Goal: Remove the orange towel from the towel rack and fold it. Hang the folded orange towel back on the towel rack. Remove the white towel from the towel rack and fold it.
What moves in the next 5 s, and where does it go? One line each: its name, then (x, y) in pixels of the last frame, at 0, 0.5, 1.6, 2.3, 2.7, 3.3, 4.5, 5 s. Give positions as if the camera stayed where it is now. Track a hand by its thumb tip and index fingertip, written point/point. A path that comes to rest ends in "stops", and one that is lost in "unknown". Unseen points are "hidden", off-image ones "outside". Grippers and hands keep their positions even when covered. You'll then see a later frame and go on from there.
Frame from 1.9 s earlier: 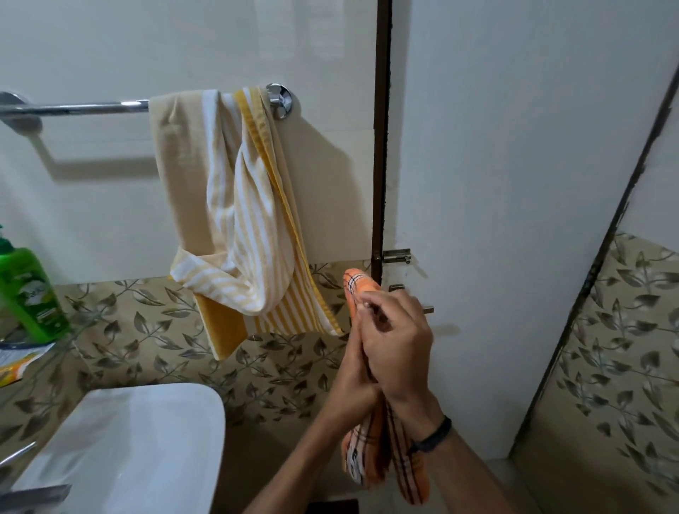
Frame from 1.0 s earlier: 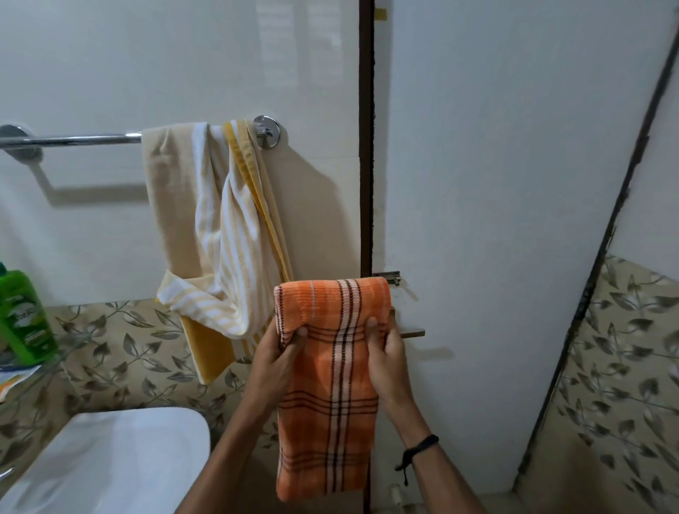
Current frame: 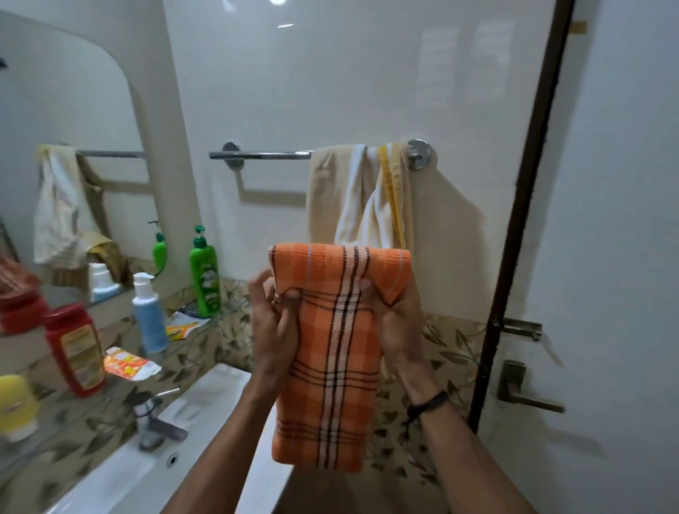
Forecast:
orange plaid towel: (331, 355) (261, 257) (269, 205) (268, 209) (271, 207) (284, 212) stops
white towel with yellow stripes: (359, 201) (359, 201) (359, 201) (359, 201) (341, 240) (347, 236) (515, 420) (531, 480)
left hand: (291, 283)/(279, 272) (216, 197)/(223, 207) (255, 136)/(267, 132) (271, 131)/(265, 161) (275, 132)/(272, 152) (336, 151)/(353, 180) (434, 314)/(448, 316) (444, 339)/(449, 353)
right hand: (362, 283)/(372, 269) (277, 172)/(283, 165) (289, 133)/(287, 117) (248, 164)/(282, 171) (331, 163)/(329, 159) (354, 193)/(339, 175) (613, 349)/(615, 359) (668, 441)/outside

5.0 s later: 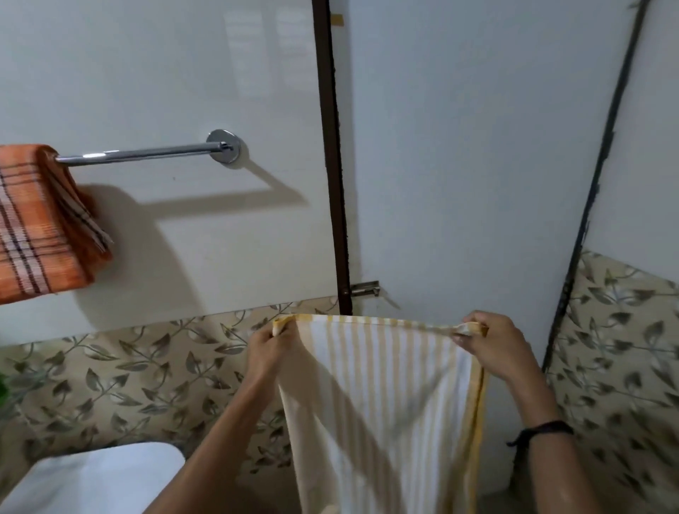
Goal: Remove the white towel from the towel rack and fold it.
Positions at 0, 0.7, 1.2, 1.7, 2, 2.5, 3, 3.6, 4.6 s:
white towel with yellow stripes: (382, 413) (343, 388) (370, 440) (386, 458) (375, 439) (361, 428) (417, 399) (455, 351) (410, 381)
left hand: (291, 323)/(299, 335) (291, 281)/(298, 285) (320, 320)/(325, 331) (378, 333)/(384, 351) (383, 356)/(384, 342) (373, 338)/(380, 331) (375, 476)/(382, 489) (344, 511)/(338, 498) (398, 379)/(406, 366)
right hand: (452, 339)/(459, 338) (447, 355)/(445, 363) (394, 343)/(401, 336) (387, 334)/(379, 316) (375, 323)/(371, 311) (379, 337)/(390, 331) (393, 271)/(396, 259) (488, 194)/(493, 172) (400, 266)/(411, 260)

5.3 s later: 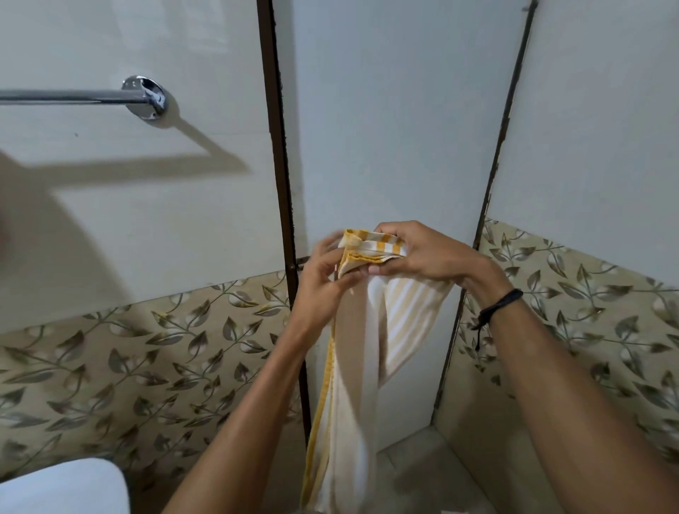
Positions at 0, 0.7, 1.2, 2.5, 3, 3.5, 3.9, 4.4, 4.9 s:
white towel with yellow stripes: (361, 355) (344, 351) (332, 364) (343, 385) (343, 392) (358, 388) (355, 394) (347, 386) (363, 392)
left hand: (364, 269)/(366, 252) (337, 261)/(348, 262) (337, 274)/(346, 275) (353, 285)/(344, 267) (340, 291)/(347, 290) (332, 295)/(353, 300) (340, 301)/(361, 305) (336, 306)/(354, 311) (352, 325)/(373, 319)
right hand: (367, 269)/(369, 255) (390, 300)/(387, 261) (355, 294)/(354, 251) (359, 294)/(363, 271) (339, 308)/(339, 290) (368, 292)/(369, 290) (350, 306)/(351, 303) (373, 302)/(377, 294) (357, 311)/(357, 302)

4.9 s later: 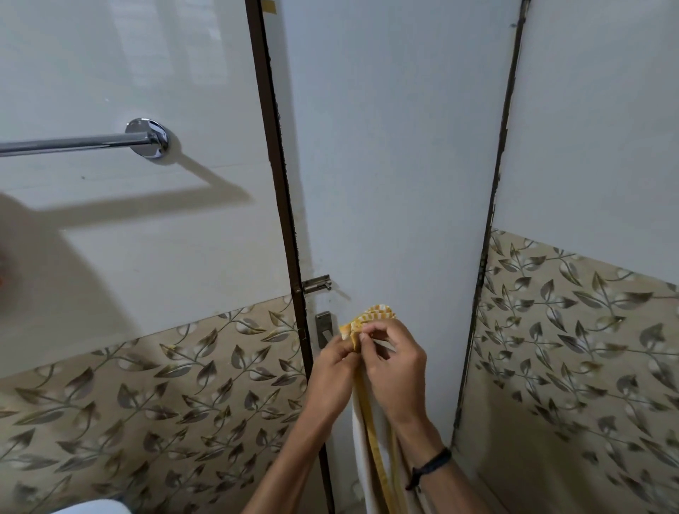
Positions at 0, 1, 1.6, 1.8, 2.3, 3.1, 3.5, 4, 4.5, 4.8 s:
white towel with yellow stripes: (376, 424) (352, 410) (350, 419) (346, 421) (398, 420) (370, 420) (343, 419) (332, 420) (357, 413) (351, 422)
left hand: (359, 352)/(382, 345) (260, 342)/(267, 331) (271, 342)/(279, 328) (269, 342)/(291, 316) (283, 379)/(288, 378) (287, 351)/(281, 360) (270, 328)/(272, 340) (269, 331)/(270, 344) (250, 330)/(254, 342) (274, 324)/(267, 338)
right hand: (364, 337)/(364, 328) (450, 314)/(443, 314) (457, 330)/(434, 324) (458, 328)/(443, 334) (454, 302)/(443, 310) (432, 326)/(437, 326) (427, 367)/(427, 371) (418, 361)/(411, 365) (405, 325)/(417, 342) (396, 308)/(411, 325)

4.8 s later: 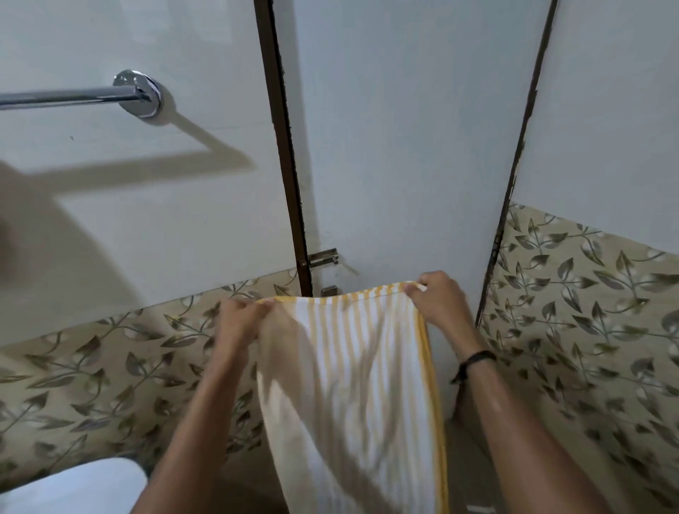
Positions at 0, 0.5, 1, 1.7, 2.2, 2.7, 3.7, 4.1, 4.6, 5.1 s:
white towel with yellow stripes: (355, 403) (363, 420) (369, 468) (384, 496) (355, 461) (354, 477) (348, 414) (345, 422) (378, 420) (349, 446)
left hand: (277, 301)/(270, 316) (353, 339)/(362, 355) (375, 376)/(388, 392) (364, 404)/(347, 389) (345, 389)/(339, 377) (343, 402)/(334, 391) (331, 367)/(307, 328) (324, 384)/(321, 371) (348, 430)/(347, 422) (327, 401)/(315, 362)
right hand: (406, 288)/(421, 306) (358, 335)/(359, 345) (369, 387)/(365, 368) (374, 392)/(359, 371) (380, 389)/(387, 380) (384, 396)/(388, 397) (381, 363)/(376, 361) (373, 396)/(373, 402) (394, 347)/(388, 339) (388, 413)/(386, 394)

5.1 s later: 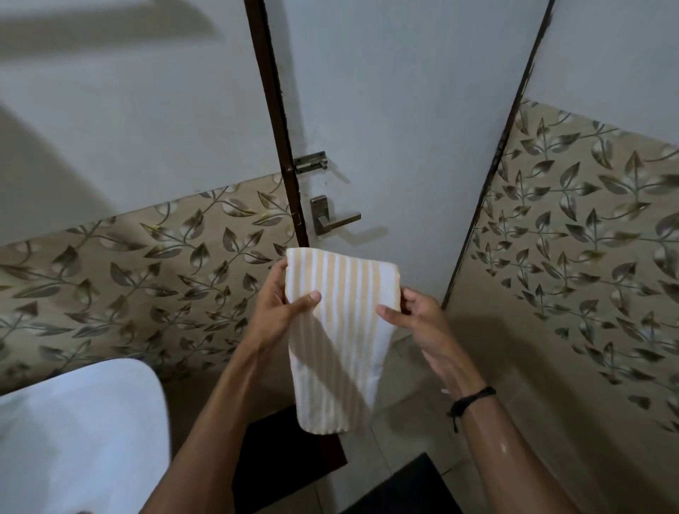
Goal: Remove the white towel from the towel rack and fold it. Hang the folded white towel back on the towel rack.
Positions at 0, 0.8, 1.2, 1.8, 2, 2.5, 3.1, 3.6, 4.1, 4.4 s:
white towel with yellow stripes: (339, 337) (337, 339) (343, 333) (343, 303) (344, 294) (318, 312) (262, 286) (65, 127) outside outside
left hand: (318, 298)/(304, 263) (297, 312)/(261, 259) (295, 285)/(293, 270) (290, 256)/(287, 231) (286, 240)/(285, 225) (275, 235)/(265, 217) (172, 212)/(188, 222) outside outside outside
right hand: (378, 308)/(377, 291) (376, 296)/(380, 265) (386, 280)/(398, 262) (388, 250)/(381, 228) (391, 232)/(382, 213) (353, 254)/(358, 240) (291, 192)/(286, 197) outside outside outside

